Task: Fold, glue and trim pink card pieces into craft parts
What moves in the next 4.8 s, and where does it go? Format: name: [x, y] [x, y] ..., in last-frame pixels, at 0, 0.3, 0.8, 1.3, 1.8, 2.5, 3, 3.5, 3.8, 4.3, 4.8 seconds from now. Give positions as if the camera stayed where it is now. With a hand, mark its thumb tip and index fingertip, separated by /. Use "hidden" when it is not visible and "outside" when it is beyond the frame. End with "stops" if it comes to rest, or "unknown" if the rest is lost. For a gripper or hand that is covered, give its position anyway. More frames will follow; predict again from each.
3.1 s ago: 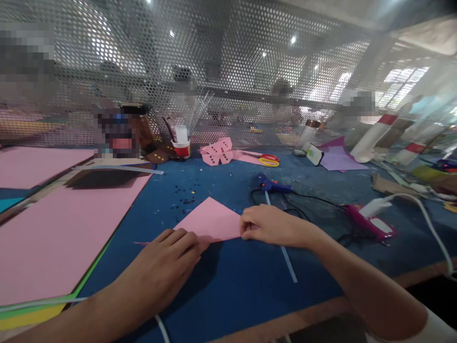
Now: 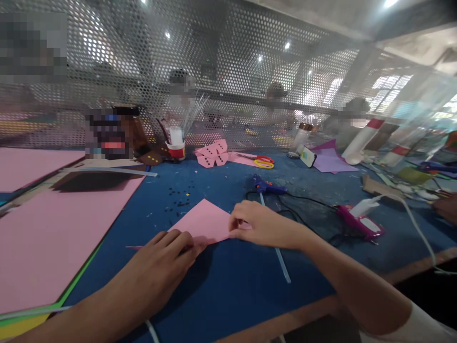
right hand: [232, 235]/[233, 233] [219, 239]/[222, 238] [228, 236]/[227, 236] [229, 236]/[228, 236] [233, 236]/[232, 236] [239, 234]/[240, 234] [249, 232]/[251, 232] [254, 230]/[252, 231] [258, 228]/[253, 231] [263, 227]/[254, 229] [229, 236]/[228, 234]

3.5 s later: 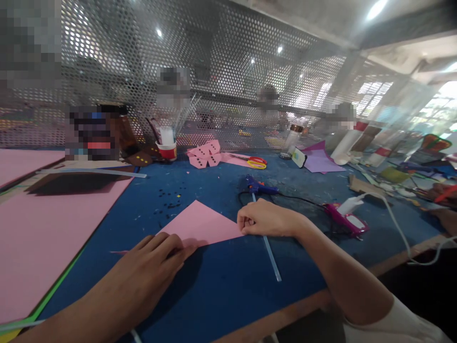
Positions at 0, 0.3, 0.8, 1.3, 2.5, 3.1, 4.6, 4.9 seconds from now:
pink card triangle: [197, 225] [197, 225] [197, 225] [195, 226] [192, 231] stops
left hand: [175, 259]/[202, 246] [175, 260]/[203, 246] [175, 259]/[202, 245] [178, 255]/[200, 247] [143, 260]/[141, 262] [137, 263]/[132, 265] [138, 260]/[126, 264] [142, 261]/[121, 258]
right hand: [246, 230]/[245, 232] [250, 229]/[246, 231] [256, 228]/[246, 230] [221, 237]/[220, 235] stops

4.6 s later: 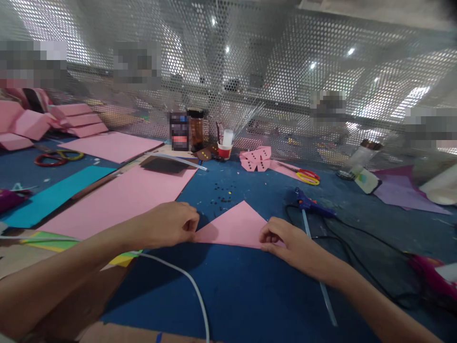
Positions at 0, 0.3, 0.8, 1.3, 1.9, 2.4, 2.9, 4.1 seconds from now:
left hand: [196, 237]/[188, 236] [198, 239]/[185, 230] [197, 239]/[199, 241] [210, 238]/[204, 238] [211, 238]/[209, 239] [209, 237]/[213, 246] [211, 241]/[218, 249] [220, 245]/[238, 246]
right hand: [264, 245]/[262, 244] [264, 246]/[262, 244] [264, 246]/[263, 244] [264, 246]/[262, 244] [264, 246]/[261, 244] [264, 247]/[261, 244] [264, 246]/[261, 243] [245, 243]/[253, 241]

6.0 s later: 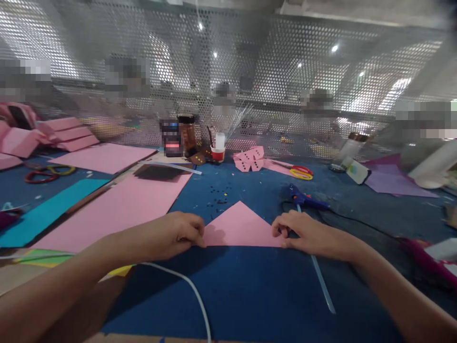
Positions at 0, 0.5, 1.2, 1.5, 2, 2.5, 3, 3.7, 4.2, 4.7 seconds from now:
left hand: [190, 239]/[205, 254] [185, 238]/[195, 252] [175, 236]/[186, 252] [169, 235]/[182, 252] [171, 233]/[181, 247] [204, 244]/[211, 246] [208, 242]/[212, 246] [206, 237]/[210, 243] [207, 236]/[209, 243] [220, 242]/[221, 250]
right hand: [283, 242]/[277, 239] [288, 243]/[278, 239] [292, 244]/[279, 238] [294, 244]/[280, 238] [295, 245]/[280, 238] [297, 240]/[278, 236] [261, 244]/[261, 244] [258, 247]/[260, 246] [254, 243]/[256, 244] [255, 244]/[257, 247]

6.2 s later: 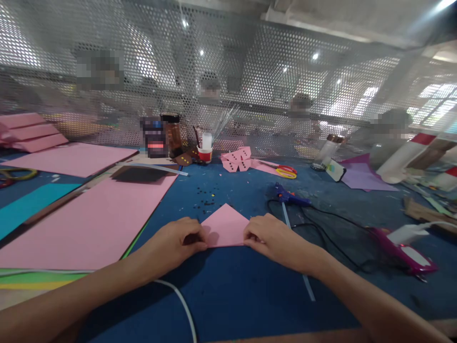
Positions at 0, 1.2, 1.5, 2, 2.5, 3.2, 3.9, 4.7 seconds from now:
left hand: [206, 242]/[203, 247] [199, 244]/[195, 247] [198, 244]/[194, 247] [195, 244]/[191, 246] [192, 245]/[186, 247] [186, 245]/[183, 249] [185, 248]/[182, 249] [205, 248]/[201, 250]
right hand: [246, 241]/[247, 244] [264, 243]/[264, 245] [268, 240]/[266, 242] [269, 240]/[268, 241] [273, 239]/[271, 242] [277, 238]/[275, 242] [275, 238]/[275, 240] [241, 246]/[243, 246]

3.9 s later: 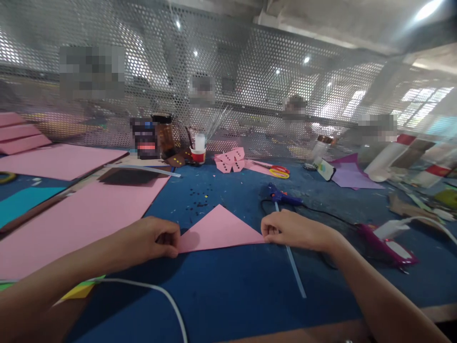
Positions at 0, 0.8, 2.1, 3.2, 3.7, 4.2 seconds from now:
left hand: [177, 252]/[174, 253] [197, 250]/[194, 253] [202, 246]/[212, 246] [209, 259]/[219, 255] [208, 261]/[224, 249] [208, 261]/[224, 250]
right hand: [268, 238]/[268, 240] [235, 247]/[236, 247] [232, 244]/[234, 243] [239, 243]/[241, 242] [248, 243]/[252, 243] [261, 241]/[262, 241]

